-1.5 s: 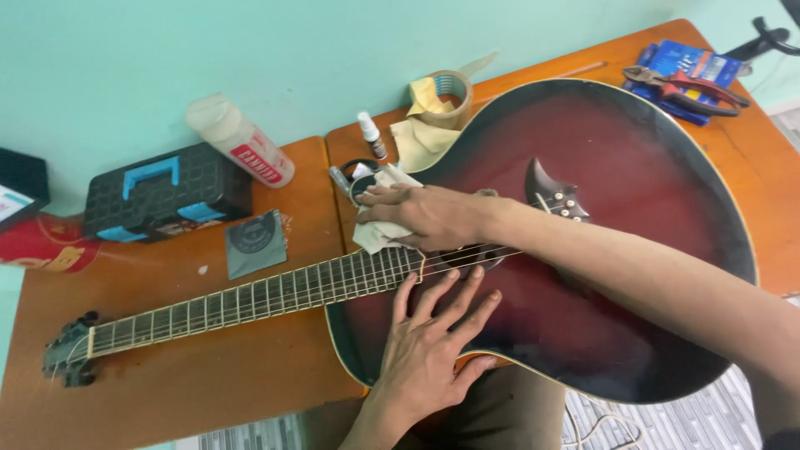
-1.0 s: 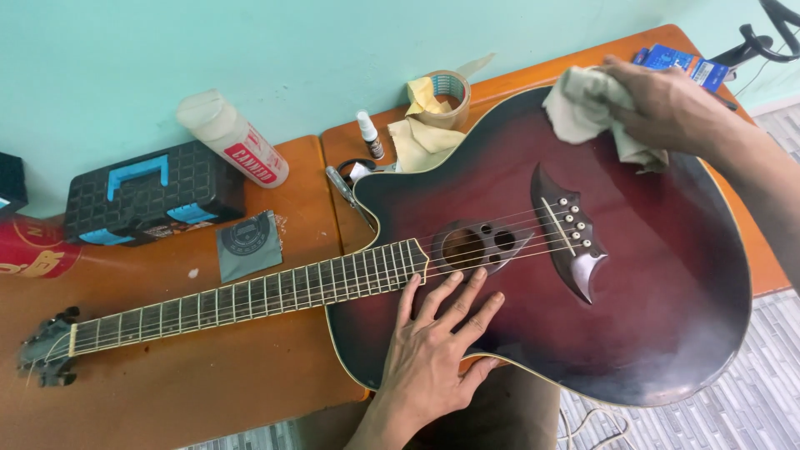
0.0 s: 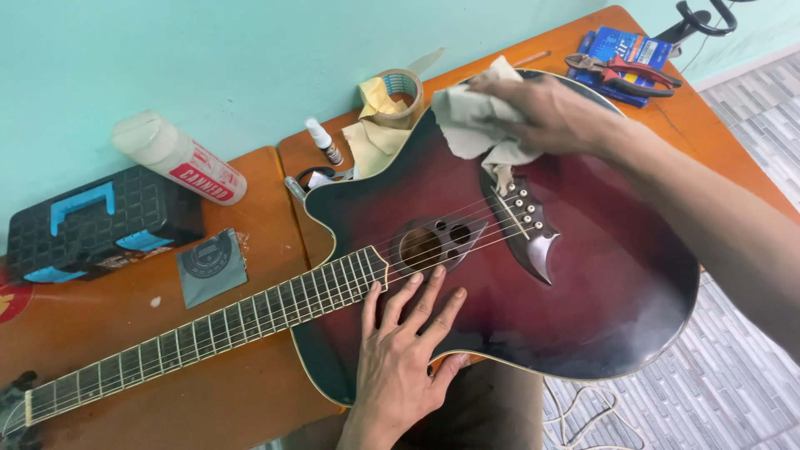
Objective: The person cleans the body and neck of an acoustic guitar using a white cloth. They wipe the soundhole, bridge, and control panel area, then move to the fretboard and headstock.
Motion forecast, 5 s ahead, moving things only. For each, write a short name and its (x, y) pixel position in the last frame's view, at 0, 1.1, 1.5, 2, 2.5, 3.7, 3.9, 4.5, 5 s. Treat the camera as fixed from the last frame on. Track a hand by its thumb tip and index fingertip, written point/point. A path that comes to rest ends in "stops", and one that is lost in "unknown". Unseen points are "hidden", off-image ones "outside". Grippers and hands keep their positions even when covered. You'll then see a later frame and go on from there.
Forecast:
white cleaning cloth: (481, 119) (347, 231) (415, 162) (331, 223) (514, 91) (488, 76) (557, 37) (438, 116) (518, 96)
left hand: (470, 350)/(465, 290) (466, 348)/(465, 289) (464, 349)/(463, 290) (467, 347)/(464, 289) (468, 347)/(465, 288) (471, 348)/(466, 284) (472, 348)/(467, 285) (471, 345)/(466, 285) (341, 353)/(320, 305)
right hand: (485, 118)/(469, 93) (391, 237)/(325, 242) (444, 144)/(385, 148) (362, 233)/(306, 235) (521, 61)/(522, 77) (527, 99)/(517, 98) (585, 42)/(562, 13) (493, 143)/(453, 144) (561, 103)/(519, 76)

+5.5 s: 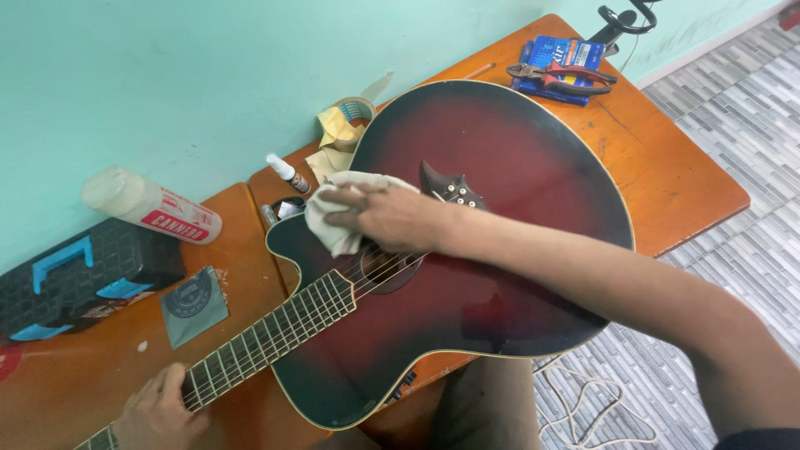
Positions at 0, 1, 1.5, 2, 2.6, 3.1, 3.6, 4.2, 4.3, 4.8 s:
white cleaning cloth: (344, 212) (349, 192) (362, 169) (490, 103) (519, 138) (463, 169) (511, 287) (508, 234) (506, 239) (521, 249)
left hand: (233, 393)/(183, 393) (269, 363)/(301, 290) (265, 356)/(299, 288) (263, 351)/(302, 289) (275, 343)/(303, 289) (265, 343)/(303, 287) (261, 357)/(309, 292) (279, 338)/(303, 290) (273, 338)/(303, 290) (280, 339)/(308, 290)
right hand: (373, 222)/(323, 220) (402, 195)/(347, 187) (416, 197)/(349, 155) (532, 118)/(498, 104) (580, 154)/(529, 127) (503, 196)/(467, 181) (550, 314)/(514, 302) (519, 267)/(512, 272) (524, 269)/(510, 275) (530, 299)/(518, 298)

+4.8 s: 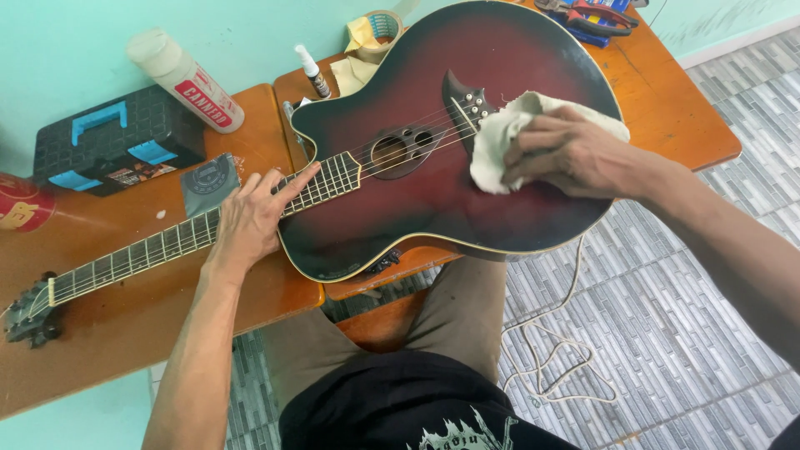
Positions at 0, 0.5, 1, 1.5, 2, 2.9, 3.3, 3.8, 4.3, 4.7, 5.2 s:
white cleaning cloth: (515, 135) (537, 115) (544, 110) (513, 191) (408, 198) (520, 68) (524, 127) (377, 226) (452, 156) (436, 163) (394, 176)
left hand: (285, 209)/(317, 162) (285, 207)/(318, 164) (285, 207)/(313, 162) (291, 211)/(313, 163) (309, 218)/(314, 165) (280, 207)/(316, 163) (284, 211)/(313, 166) (283, 204)/(313, 166) (298, 211)/(309, 167) (274, 212)/(312, 165) (266, 214)/(310, 164)
right hand: (515, 184)/(505, 185) (506, 154)/(504, 152) (543, 138)/(534, 137) (513, 238)/(515, 243) (410, 257)/(382, 210) (526, 92)/(509, 68) (522, 164)/(502, 132) (357, 262)/(350, 243) (465, 187)/(454, 157) (410, 204)/(409, 201) (375, 213)/(373, 197)

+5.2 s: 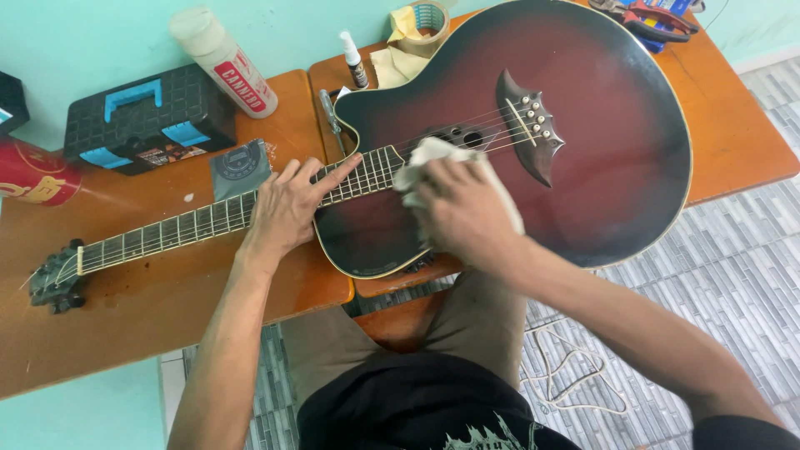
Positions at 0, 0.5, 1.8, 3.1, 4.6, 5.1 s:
white cleaning cloth: (444, 175) (508, 171) (465, 194) (507, 188) (486, 194) (541, 191)
left hand: (304, 206)/(356, 157) (307, 205)/(357, 158) (299, 202)/(356, 154) (323, 207)/(356, 158) (303, 208)/(358, 158) (323, 205)/(357, 159)
right hand: (421, 212)/(420, 195) (465, 187)/(466, 183) (466, 269)/(446, 190) (503, 196)/(482, 164) (444, 259)/(435, 192) (459, 264)/(452, 188)

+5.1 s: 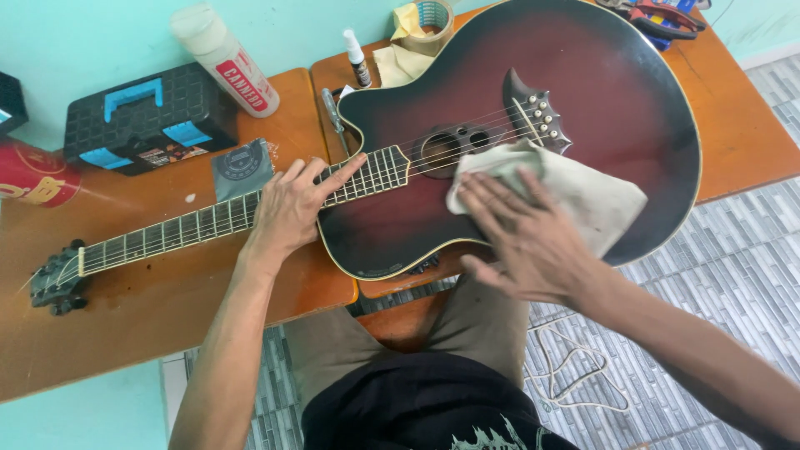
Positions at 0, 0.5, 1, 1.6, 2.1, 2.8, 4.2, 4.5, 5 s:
white cleaning cloth: (548, 190) (532, 187) (583, 200) (467, 200) (594, 193) (466, 190) (513, 194) (487, 203) (481, 209)
red and black acoustic guitar: (454, 150) (454, 150) (455, 150) (457, 147) (455, 152) (450, 154) (455, 165) stops
left hand: (326, 204)/(360, 158) (342, 206)/(357, 160) (338, 206)/(359, 160) (317, 203)/(360, 158) (305, 204)/(362, 154) (305, 212)/(361, 155) (313, 205)/(364, 156) (320, 205)/(365, 156) (309, 205)/(363, 154)
right hand: (464, 264)/(457, 188) (461, 248)/(453, 183) (479, 228)/(497, 164) (399, 263)/(391, 205) (522, 268)/(508, 198) (429, 270)/(398, 223) (445, 261)/(456, 252) (421, 291)/(433, 265) (460, 287)/(441, 257)

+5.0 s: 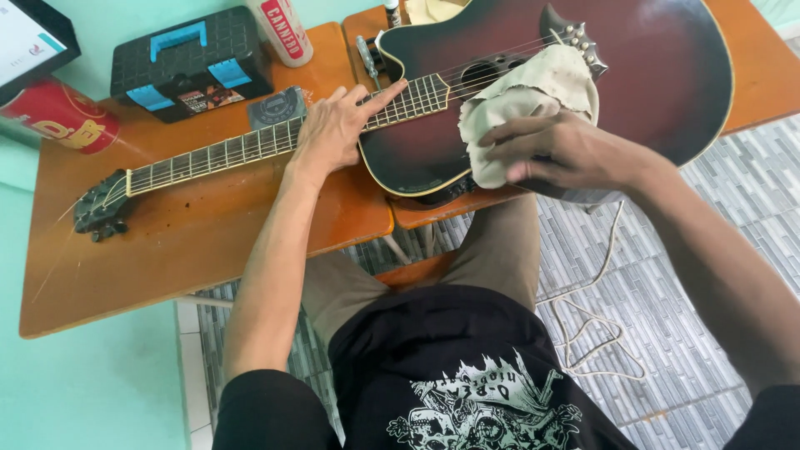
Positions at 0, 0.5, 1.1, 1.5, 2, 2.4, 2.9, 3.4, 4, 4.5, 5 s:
white cleaning cloth: (528, 103) (525, 117) (518, 105) (519, 107) (516, 115) (521, 110) (531, 98) (503, 47) (532, 176) (487, 188) (493, 187)
red and black acoustic guitar: (492, 79) (493, 85) (490, 83) (484, 81) (489, 84) (489, 85) (489, 74) (471, 50) (474, 53) stops
left hand: (345, 139)/(403, 80) (349, 139)/(403, 84) (342, 147)/(397, 83) (331, 162)/(319, 115) (306, 101)/(308, 97) (304, 123)/(301, 125) (299, 121)/(294, 123) (286, 111)/(282, 119) stops
right hand: (507, 179)/(484, 162) (457, 186)/(466, 182) (485, 171)/(494, 167) (466, 173)/(475, 167) (451, 184)/(454, 181) (469, 175)/(474, 174) (458, 164)/(467, 162) (475, 113)/(471, 109) (543, 83)/(536, 89) (470, 121)/(457, 121) (502, 106)/(479, 114)

